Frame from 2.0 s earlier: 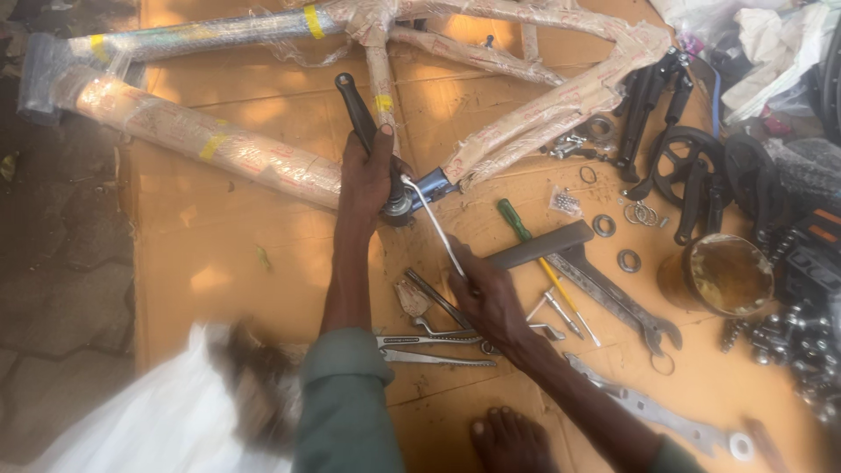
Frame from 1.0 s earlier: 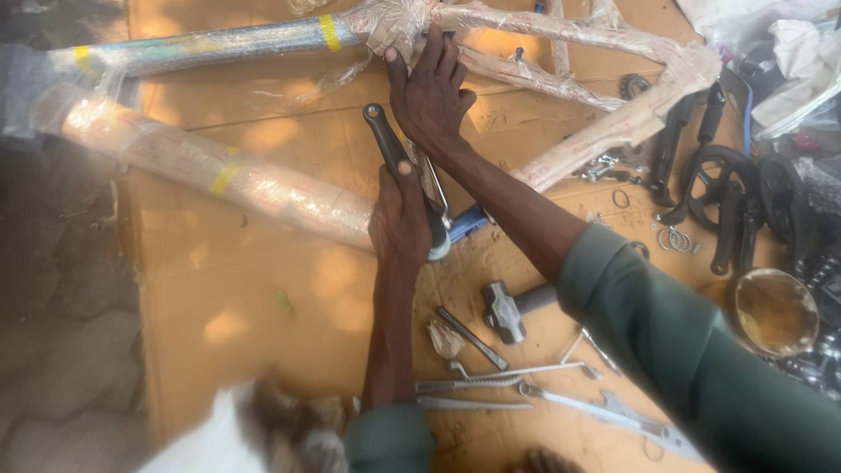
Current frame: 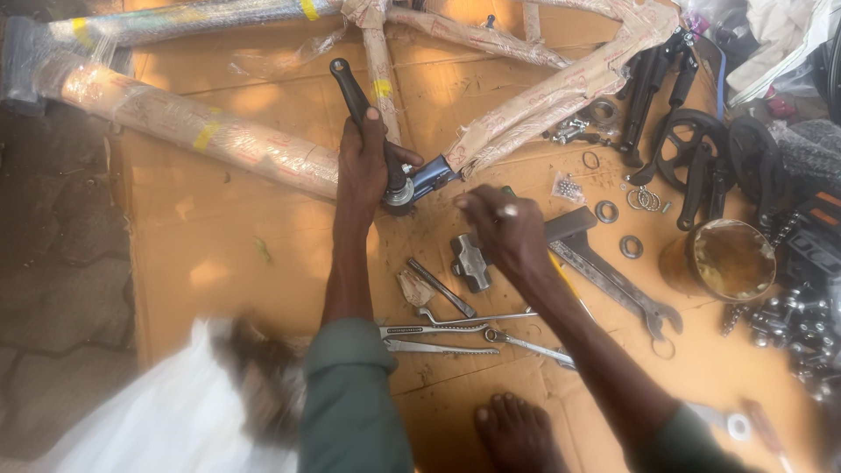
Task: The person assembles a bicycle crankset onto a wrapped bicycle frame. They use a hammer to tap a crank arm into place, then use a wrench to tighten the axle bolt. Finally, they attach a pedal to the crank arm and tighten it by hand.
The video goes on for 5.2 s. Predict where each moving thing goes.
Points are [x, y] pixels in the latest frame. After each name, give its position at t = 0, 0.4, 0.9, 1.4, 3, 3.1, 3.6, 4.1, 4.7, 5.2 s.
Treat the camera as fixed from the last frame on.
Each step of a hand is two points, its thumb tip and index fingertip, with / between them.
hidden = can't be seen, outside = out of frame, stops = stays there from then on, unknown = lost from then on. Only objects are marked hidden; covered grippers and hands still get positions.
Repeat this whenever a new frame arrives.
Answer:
silver ring wrench: [505, 210] [493, 198] [466, 215] [461, 206] hidden [393, 125] [436, 129] [509, 276] stops
black crank arm: [364, 116] [365, 116] [365, 115] [365, 114] [358, 121] [356, 120] [350, 127] stops
left hand: [372, 108]/[384, 130] [372, 107]/[386, 126] [375, 104]/[385, 130] [373, 107]/[385, 127] [378, 131]/[391, 143] [375, 126]/[390, 141] [343, 123]/[368, 137] [517, 109]/[510, 76] [537, 101]/[508, 101] [542, 99]/[507, 102]
right hand: [465, 201]/[466, 211] [521, 179]/[475, 189] [517, 208]/[464, 210] [474, 196]/[434, 192] unknown

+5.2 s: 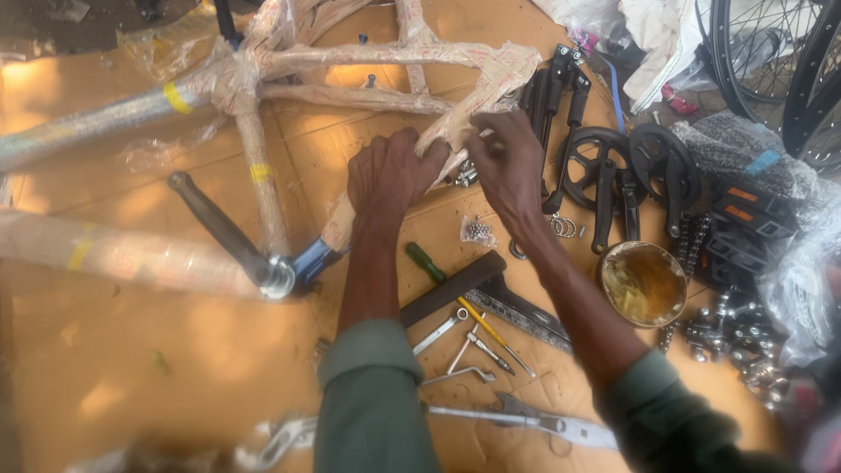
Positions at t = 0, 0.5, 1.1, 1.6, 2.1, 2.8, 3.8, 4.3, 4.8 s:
black bicycle kickstand: [578, 102] [578, 102] [578, 102] [578, 102] [578, 102] [578, 102] [576, 118] [596, 137] [454, 278]
left hand: [442, 144]/[414, 150] [439, 141]/[416, 149] [457, 147]/[432, 146] [442, 157]/[419, 142] [434, 158]/[414, 139] [435, 158]/[411, 149] [420, 147]/[413, 144] [421, 148]/[418, 109] [443, 158]/[452, 158]
right hand: [462, 139]/[474, 124] [458, 136]/[476, 119] [534, 116]/[541, 114] [476, 128]/[489, 128] [473, 131]/[470, 122] [475, 144]/[472, 144] [557, 123]/[570, 108] [571, 121]/[574, 128] [445, 307]/[438, 293]

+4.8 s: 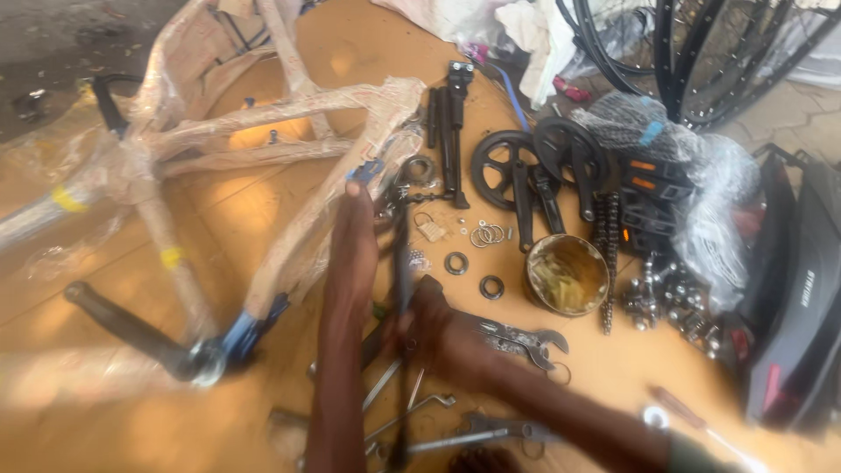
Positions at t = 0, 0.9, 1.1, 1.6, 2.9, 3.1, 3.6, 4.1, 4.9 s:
black bicycle kickstand: [401, 309] [378, 376] [376, 386] [375, 389] [350, 396] stops
left hand: [362, 195]/[375, 191] [403, 312]/[389, 280] [404, 319]/[397, 289] [399, 325]/[391, 297] [364, 322]/[369, 323] [364, 321]/[369, 322] [362, 320]/[367, 321] [364, 318]/[367, 319] [375, 312]/[377, 313]
right hand: [404, 336]/[394, 324] [409, 276]/[405, 300] [400, 293]/[408, 315] [407, 313]/[388, 313] [514, 225]/[512, 210] [514, 232]/[507, 204] [507, 219]/[491, 219] [478, 218]/[481, 213] [438, 227]/[439, 218]

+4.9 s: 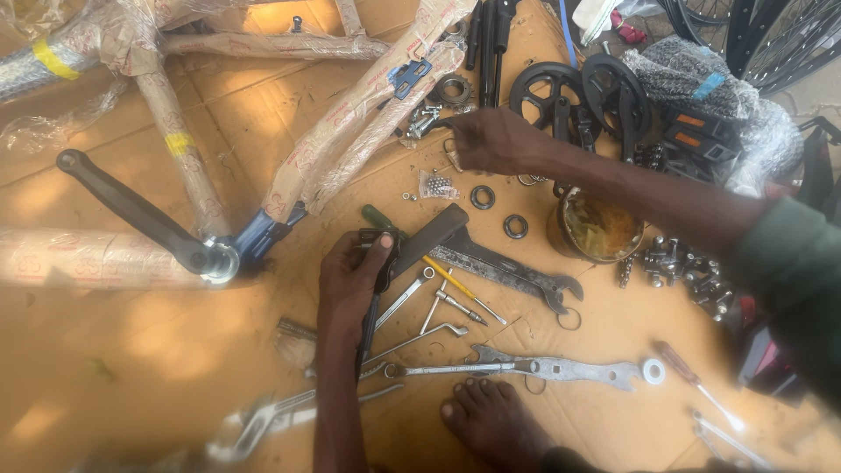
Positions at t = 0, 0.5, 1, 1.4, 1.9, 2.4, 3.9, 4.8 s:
black bicycle kickstand: [371, 313] [371, 309] [376, 307] [384, 312] [392, 303] [384, 308] [529, 137] [521, 166]
left hand: [387, 239]/[387, 242] [385, 237]/[386, 241] [393, 234]/[388, 246] [396, 231]/[392, 243] [398, 232]/[390, 233] [384, 228]/[383, 227] [419, 73]/[423, 80] [407, 74]/[407, 94]
right hand: [460, 162]/[463, 152] [407, 252]/[397, 252] [427, 226]/[422, 217] [395, 235]/[384, 225] [386, 234]/[382, 226] [396, 225]/[389, 220] [429, 57]/[446, 54] [486, 145]/[490, 138]

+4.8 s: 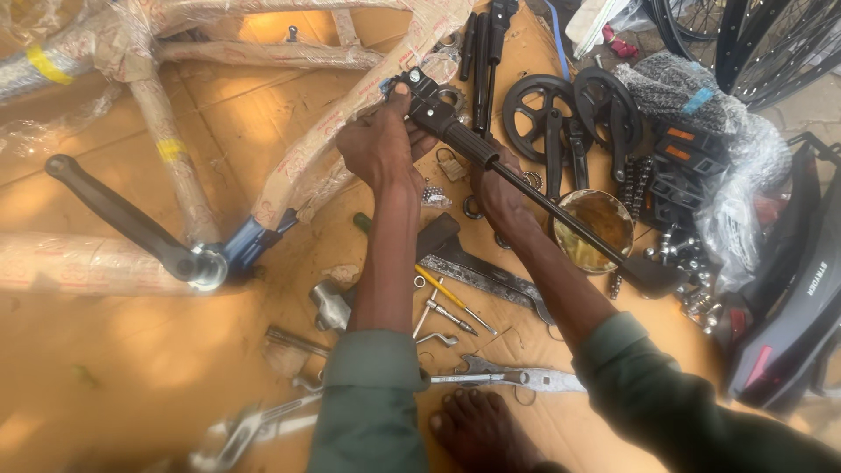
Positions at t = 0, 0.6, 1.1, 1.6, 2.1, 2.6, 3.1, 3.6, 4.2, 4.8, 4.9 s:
left hand: [400, 84]/[400, 104] [395, 91]/[393, 89] [389, 106]/[394, 89] [381, 110]/[395, 91] [376, 111]/[393, 94] [392, 120]/[395, 92] [391, 117]/[401, 92] [387, 119]/[400, 93] [407, 86]/[397, 95] [412, 86]/[378, 82] [410, 87]/[381, 86]
right hand: [480, 154]/[484, 147] [430, 235]/[428, 228] [414, 196]/[411, 188] [402, 213]/[399, 210] [405, 208]/[403, 197] [401, 193]/[401, 189] [412, 118]/[410, 108] [412, 119]/[416, 105] [411, 116]/[412, 107] [414, 107]/[408, 109] [416, 103]/[408, 109]

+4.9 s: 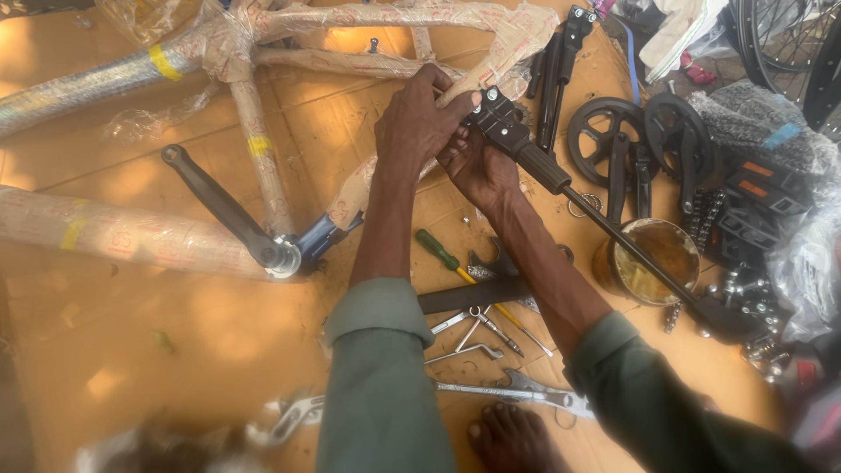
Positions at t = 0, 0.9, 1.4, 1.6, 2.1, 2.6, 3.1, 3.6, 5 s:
black bicycle kickstand: [581, 202] [582, 204] [584, 203] [585, 204] [583, 197] [597, 131] [623, 147] [619, 155] [602, 171]
left hand: [476, 101]/[446, 99] [480, 97]/[448, 95] [482, 95]/[452, 94] [480, 97]/[450, 95] [441, 126]/[447, 131] [482, 119]/[484, 107] [482, 112]/[484, 102] [475, 117]/[477, 107] [470, 130]/[480, 135]
right hand: [477, 116]/[469, 121] [476, 126]/[473, 123] [477, 127]/[472, 123] [478, 122]/[469, 123] [581, 106]/[549, 115] [528, 153]/[488, 100] [525, 146]/[502, 116] [528, 148]/[490, 107] [529, 123]/[519, 98]

